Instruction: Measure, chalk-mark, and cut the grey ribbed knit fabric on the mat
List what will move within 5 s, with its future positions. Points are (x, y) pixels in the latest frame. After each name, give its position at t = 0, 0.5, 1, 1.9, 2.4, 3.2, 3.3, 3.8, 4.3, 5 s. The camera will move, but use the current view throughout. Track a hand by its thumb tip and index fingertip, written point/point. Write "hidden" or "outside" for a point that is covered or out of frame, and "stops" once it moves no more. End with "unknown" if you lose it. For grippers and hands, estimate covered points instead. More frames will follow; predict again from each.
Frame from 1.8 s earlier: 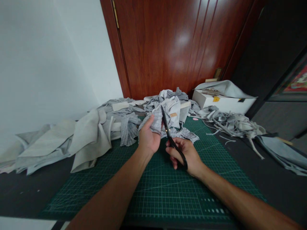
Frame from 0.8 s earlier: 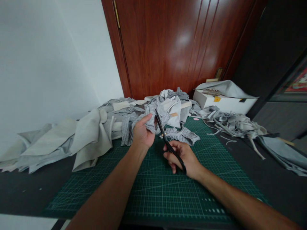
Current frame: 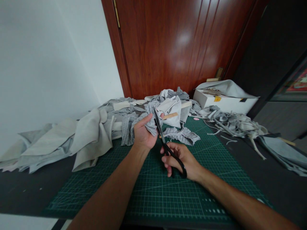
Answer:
black tailor's scissors: (165, 145) (164, 146) (166, 143) (167, 142) (167, 141) (168, 140) (168, 140) (169, 140) (165, 143) (166, 142)
small grey ribbed knit piece: (150, 121) (150, 121) (155, 123) (155, 123) (156, 123) (156, 123) (156, 123) (158, 122) (154, 122) (150, 117)
left hand: (153, 114)/(152, 107) (152, 113)/(151, 106) (158, 115)/(157, 108) (160, 116)/(160, 109) (161, 117)/(162, 108) (163, 119)/(163, 108) (163, 119)/(163, 108) (159, 122)/(157, 116) (151, 115)/(149, 109) (155, 118)/(149, 102)
right hand: (159, 162)/(161, 155) (158, 162)/(160, 156) (160, 158)/(163, 152) (160, 153)/(163, 151) (159, 152)/(164, 151) (160, 151)/(165, 150) (160, 152)/(165, 151) (160, 151)/(165, 150) (158, 156)/(163, 153) (160, 157)/(163, 152)

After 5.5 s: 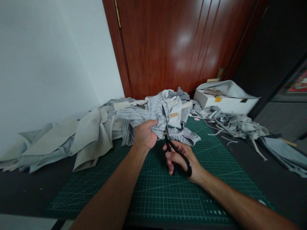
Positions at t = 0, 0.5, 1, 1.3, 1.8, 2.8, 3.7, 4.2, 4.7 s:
black tailor's scissors: (169, 141) (170, 140) (169, 141) (170, 140) (171, 140) (171, 140) (173, 138) stops
small grey ribbed knit piece: (151, 114) (152, 114) (152, 114) (152, 114) (154, 116) (155, 116) (158, 117) stops
left hand: (160, 120)/(155, 103) (162, 122)/(158, 106) (162, 122)/(158, 106) (162, 122)/(158, 107) (165, 124)/(161, 111) (165, 124)/(161, 111) (168, 126)/(164, 114) (168, 127)/(165, 118) (170, 129)/(167, 119)
right hand: (163, 154)/(165, 151) (164, 152)/(166, 150) (162, 152)/(165, 151) (161, 152)/(166, 150) (162, 151)/(167, 148) (161, 150)/(167, 149) (164, 148)/(168, 148) (164, 146)/(170, 149) (164, 146)/(171, 148)

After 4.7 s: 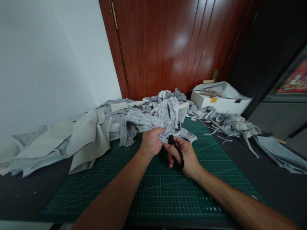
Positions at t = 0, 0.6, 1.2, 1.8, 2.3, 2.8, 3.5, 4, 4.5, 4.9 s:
black tailor's scissors: (172, 137) (170, 137) (163, 143) (163, 142) (163, 143) (163, 144) (164, 146) (161, 144) stops
small grey ribbed knit piece: (157, 119) (156, 120) (152, 122) (149, 125) (147, 117) (147, 120) (147, 120) (143, 122) (144, 119) (145, 116)
left hand: (167, 129)/(164, 120) (163, 126)/(159, 113) (146, 113)/(152, 118) (153, 123)/(153, 114) (147, 116)/(148, 110) (151, 115)/(151, 108) (147, 111)/(149, 107) (148, 113)/(146, 108) unknown
right hand: (161, 147)/(168, 148) (161, 146)/(166, 147) (155, 157)/(161, 153) (155, 155)/(161, 151) (157, 156)/(161, 154) (157, 155)/(161, 154) (157, 157)/(161, 155) (155, 160)/(160, 155) (157, 159)/(160, 155) (157, 158)/(160, 153)

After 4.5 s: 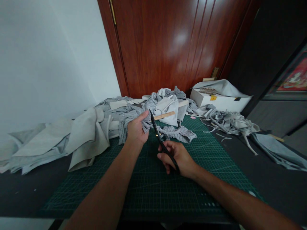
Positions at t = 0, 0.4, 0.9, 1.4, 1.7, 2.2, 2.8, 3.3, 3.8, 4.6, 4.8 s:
black tailor's scissors: (161, 142) (162, 140) (165, 138) (165, 137) (166, 137) (166, 137) (169, 136) (169, 135) (164, 138) (163, 141) (163, 141)
small grey ribbed knit piece: (143, 117) (144, 114) (148, 116) (148, 116) (149, 116) (149, 115) (151, 115) (151, 115) (148, 117) (144, 118) (143, 118)
right hand: (157, 157)/(159, 152) (157, 155)/(159, 150) (159, 151)/(161, 148) (158, 150)/(162, 147) (159, 149)/(163, 146) (159, 148)/(163, 146) (158, 146)/(165, 144) (159, 145)/(165, 145) (159, 149)/(163, 148) (157, 153)/(161, 150) (157, 154)/(161, 151)

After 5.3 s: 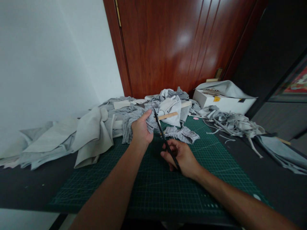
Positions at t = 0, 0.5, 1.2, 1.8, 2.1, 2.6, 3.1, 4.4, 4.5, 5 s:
black tailor's scissors: (166, 141) (165, 141) (166, 139) (166, 140) (166, 139) (168, 139) (168, 138) (190, 126) (190, 125) (195, 123)
small grey ribbed knit piece: (145, 119) (145, 118) (146, 119) (145, 119) (145, 119) (147, 120) (146, 120) (164, 131) (165, 132) (171, 134)
left hand: (153, 110)/(149, 105) (153, 108)/(150, 105) (154, 109)/(148, 109) (155, 110)/(150, 110) (155, 110)/(151, 111) (160, 111)/(156, 115) (160, 112)/(156, 114) unknown
right hand: (159, 155)/(163, 150) (158, 155)/(164, 150) (158, 151)/(163, 148) (157, 151)/(163, 149) (157, 152)/(164, 150) (159, 150)/(165, 148) (159, 149)/(165, 149) (187, 123)/(184, 133) (188, 123)/(184, 132) (183, 128)/(186, 128)

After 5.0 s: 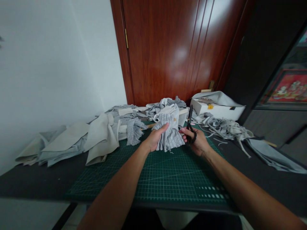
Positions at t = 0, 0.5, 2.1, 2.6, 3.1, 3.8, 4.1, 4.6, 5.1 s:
black tailor's scissors: (189, 125) (186, 128) (222, 122) (193, 125) (192, 120) (192, 112) (194, 108) (197, 136) (179, 146)
small grey ribbed knit piece: (168, 130) (170, 133) (192, 128) (183, 126) stops
large grey ribbed knit piece: (135, 130) (135, 130) (133, 130) (132, 125) (154, 133) (162, 136) (162, 134) (159, 168) (159, 168)
left hand: (171, 124)/(174, 125) (170, 123)/(176, 125) (134, 126)/(129, 120) (129, 112)/(134, 114) (142, 113)/(153, 117) (158, 126)/(159, 126) (152, 123)/(152, 120) (134, 168)/(144, 161) (160, 178)/(163, 155)
right hand: (179, 129)/(183, 131) (176, 136)/(183, 134) (211, 126)/(215, 129) (183, 130)/(188, 130) unknown

